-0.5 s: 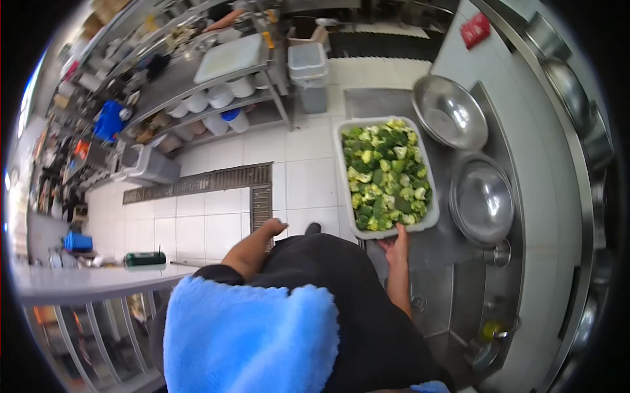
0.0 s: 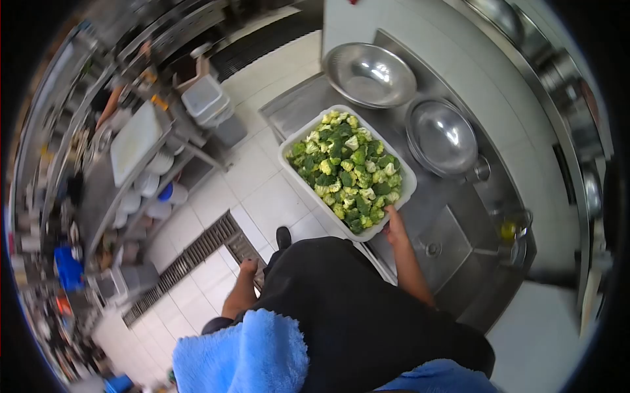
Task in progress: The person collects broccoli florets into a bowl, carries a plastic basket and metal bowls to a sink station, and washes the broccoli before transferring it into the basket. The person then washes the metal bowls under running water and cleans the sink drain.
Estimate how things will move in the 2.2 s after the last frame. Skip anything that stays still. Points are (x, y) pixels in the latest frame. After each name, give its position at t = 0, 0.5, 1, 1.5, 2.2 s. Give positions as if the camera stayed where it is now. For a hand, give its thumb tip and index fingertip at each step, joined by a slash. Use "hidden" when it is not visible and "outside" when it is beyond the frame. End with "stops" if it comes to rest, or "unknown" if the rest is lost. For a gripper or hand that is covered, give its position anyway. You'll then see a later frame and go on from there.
white plastic tub of broccoli florets: (346, 172) (349, 168) (350, 169) (351, 172) (365, 93)
perforated steel colander bowl: (369, 75) (369, 75) (369, 75) (363, 66) (255, 73)
left hand: (258, 257)/(252, 260) (244, 177)/(244, 179) (324, 74)/(314, 76) (325, 69)/(328, 71) (207, 90)/(213, 90)
right hand: (387, 205)/(382, 203) (388, 203)/(382, 202) (387, 208)/(380, 208) (382, 217)/(378, 216) (388, 128)/(388, 139)

